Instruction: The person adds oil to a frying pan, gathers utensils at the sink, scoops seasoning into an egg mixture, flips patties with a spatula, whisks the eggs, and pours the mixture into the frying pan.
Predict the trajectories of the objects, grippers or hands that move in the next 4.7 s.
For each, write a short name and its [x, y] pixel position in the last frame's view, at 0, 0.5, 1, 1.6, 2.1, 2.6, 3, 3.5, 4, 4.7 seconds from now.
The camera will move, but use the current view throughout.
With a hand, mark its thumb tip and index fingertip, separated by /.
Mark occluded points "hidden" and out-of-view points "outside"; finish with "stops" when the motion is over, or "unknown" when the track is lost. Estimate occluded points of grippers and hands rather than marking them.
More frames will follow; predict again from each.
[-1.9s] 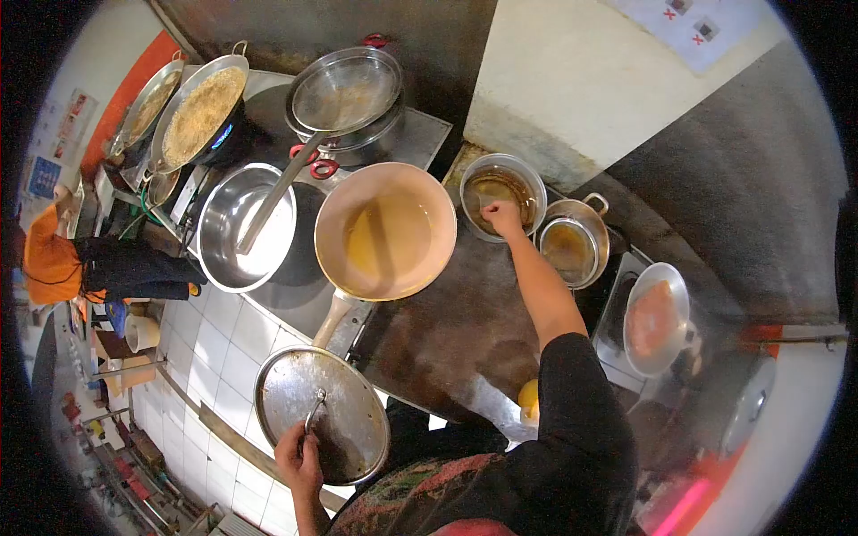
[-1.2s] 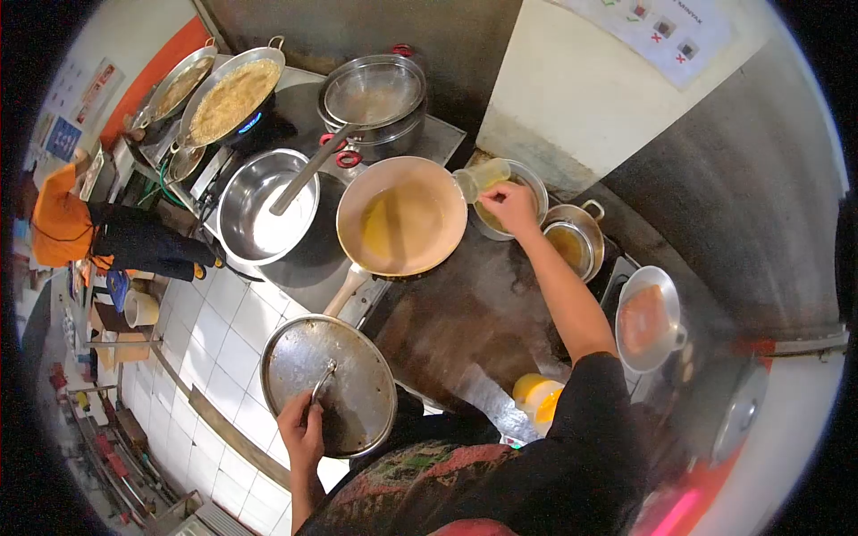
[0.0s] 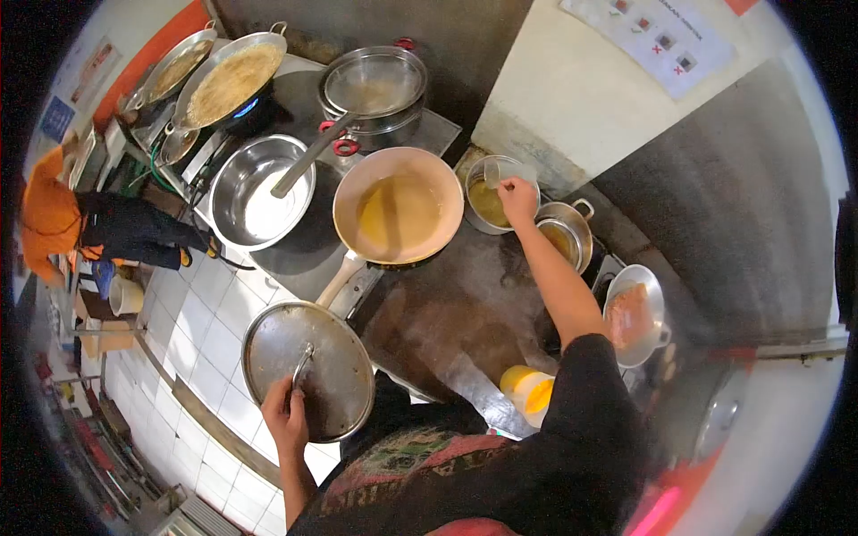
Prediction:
round steel pot lid: [308, 371] [319, 361] [337, 344] [346, 358] [330, 372] [334, 369] [415, 314] [511, 212] [512, 193] [514, 199]
small clear measuring cup: [500, 174] [499, 195] [487, 195] [486, 174] [455, 173] [485, 178] hidden hidden hidden hidden
left hand: [296, 392]/[297, 380] [305, 383]/[304, 372] [326, 368]/[324, 356] [331, 379]/[332, 370] [315, 393]/[314, 383] [319, 389]/[317, 379] [397, 333]/[397, 323] [513, 214]/[514, 207] [510, 199]/[511, 188] [266, 382]/[260, 371]
right hand: [502, 186]/[504, 187] [494, 198]/[494, 198] [489, 203]/[490, 202] [488, 194]/[490, 190] [459, 212]/[462, 208] [498, 183]/[499, 183] [502, 213]/[502, 208] [602, 311]/[601, 304] [585, 389]/[585, 381] [325, 269]/[323, 278]

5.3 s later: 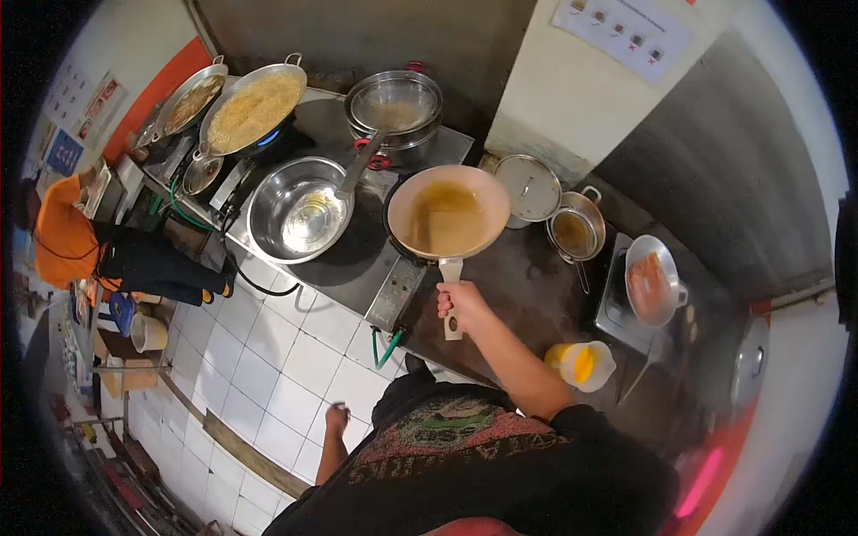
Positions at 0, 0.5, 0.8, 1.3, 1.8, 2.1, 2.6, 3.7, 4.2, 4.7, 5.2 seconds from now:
beige frying pan: [448, 212] [488, 218] [490, 241] [493, 306] [538, 342] [543, 327] [479, 227] [433, 206] stops
left hand: [348, 408]/[347, 404] [350, 395]/[350, 389] [343, 403]/[345, 400] [359, 404]/[359, 398] [371, 401]/[370, 397] [370, 398]/[370, 393] [349, 406]/[349, 401] [347, 380]/[348, 374] [378, 332]/[373, 335] [375, 329]/[377, 336] [370, 327]/[373, 333]
right hand: [438, 283]/[445, 290] [492, 317]/[500, 320] [498, 346]/[507, 350] [543, 405]/[553, 405] [599, 419]/[608, 419] [602, 408]/[608, 407] [483, 326]/[489, 330] [377, 261]/[379, 267] [520, 434]/[518, 433] [460, 507]/[457, 507] [470, 500]/[467, 499]

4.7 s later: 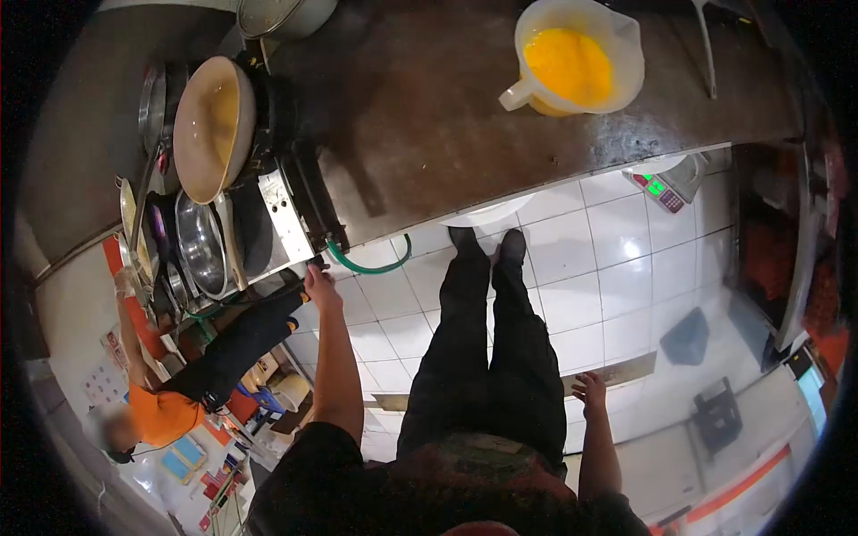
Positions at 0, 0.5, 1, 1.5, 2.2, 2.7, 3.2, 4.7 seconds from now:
left hand: [310, 264]/[322, 265] [306, 266]/[316, 267] [306, 266]/[317, 263] [371, 346]/[378, 342] [437, 496]/[439, 492] [415, 503]/[415, 500] [452, 529]/[453, 525] outside
right hand: [586, 375]/[585, 372] [592, 361]/[591, 357] [591, 357]/[590, 353] [581, 345]/[580, 342] [499, 390]/[506, 383] [405, 423]/[411, 420] [369, 513]/[365, 508] outside

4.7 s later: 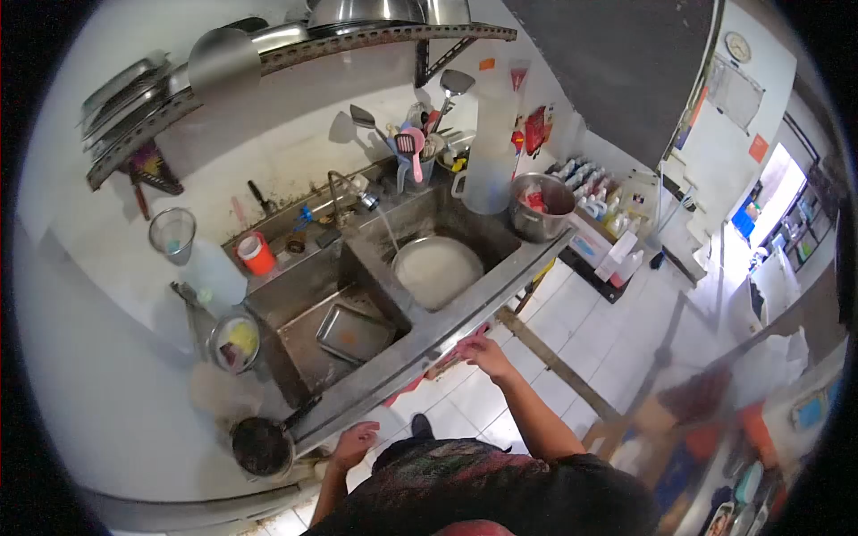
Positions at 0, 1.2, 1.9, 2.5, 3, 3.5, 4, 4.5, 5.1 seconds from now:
wire whisk: [424, 115] [418, 110] [421, 72] [426, 120] [387, 227] [401, 219] [411, 213] [369, 220] [376, 203]
pink spatula with wooden handle: [434, 119] [434, 119] [434, 119] [434, 119] [434, 115] [419, 110] [420, 97] [421, 75] [456, 112]
left hand: [375, 437]/[377, 428] [393, 298]/[392, 295] [416, 257]/[415, 254] [420, 182]/[413, 181] [397, 236]/[397, 245] [409, 233]/[407, 239] [416, 231]/[414, 238] [358, 254]/[353, 249] [350, 220]/[350, 211]
right hand: [462, 351]/[458, 345] [411, 102]/[415, 105] [415, 74]/[419, 69] [434, 137]/[425, 130] [413, 124]/[416, 121] [411, 119]/[414, 121] [416, 85]/[413, 86] [420, 72]/[418, 71] [458, 113]/[456, 113]

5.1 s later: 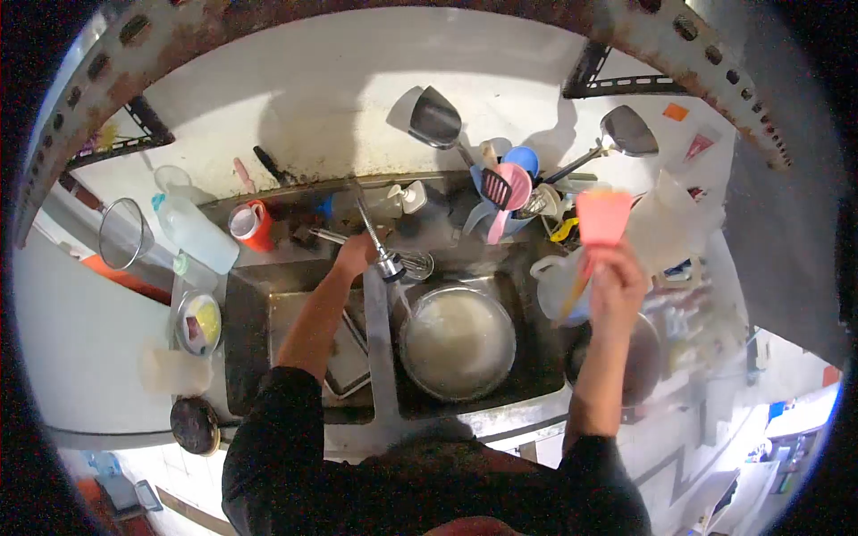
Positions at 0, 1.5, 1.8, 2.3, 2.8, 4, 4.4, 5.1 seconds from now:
wire whisk: [406, 263] [331, 305] [329, 362] [401, 410] [240, 490] [182, 506] [186, 508] outside
pink spatula with wooden handle: [595, 241] [525, 357] [487, 367] [393, 434] [189, 495] [147, 503] [153, 508] outside
left hand: [376, 246]/[384, 231] [319, 323]/[315, 309] [350, 376]/[347, 375] [404, 430]/[403, 414] [246, 481]/[242, 469] [183, 502]/[180, 495] [184, 498]/[181, 492] outside
right hand: [593, 264]/[590, 256] [524, 336]/[522, 323] [472, 361]/[454, 361] [385, 420]/[363, 379] unknown

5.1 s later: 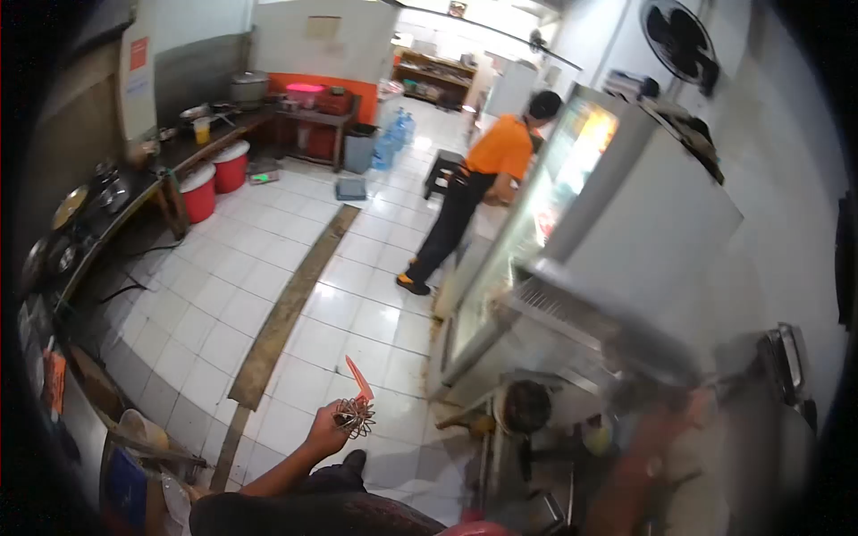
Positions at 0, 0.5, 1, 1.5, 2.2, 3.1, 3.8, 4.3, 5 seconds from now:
wire whisk: [353, 417] [208, 317] [216, 235] [199, 183] [191, 138] [180, 126] [216, 112] [214, 113] [226, 119]
pink spatula with wooden handle: [359, 385] [195, 278] [216, 203] [203, 160] [190, 124] [180, 110] [214, 100] [225, 117] [222, 107]
rectangular steel tray: [597, 328] [385, 370] [366, 303] [264, 199] [248, 156] [188, 150] stops
left hand: [362, 413]/[362, 412] [216, 316]/[217, 307] [220, 237]/[218, 229] [198, 184]/[198, 178] [198, 137]/[196, 137] [187, 125]/[185, 126] [220, 110]/[218, 114] stops
right hand: [670, 391]/[692, 378] [418, 381]/[418, 378] [391, 311]/[397, 312] [281, 195]/[286, 197] [256, 154]/[261, 155] [195, 148]/[196, 150] [218, 114]/[217, 115] [227, 129]/[227, 131] [226, 121]/[226, 123]

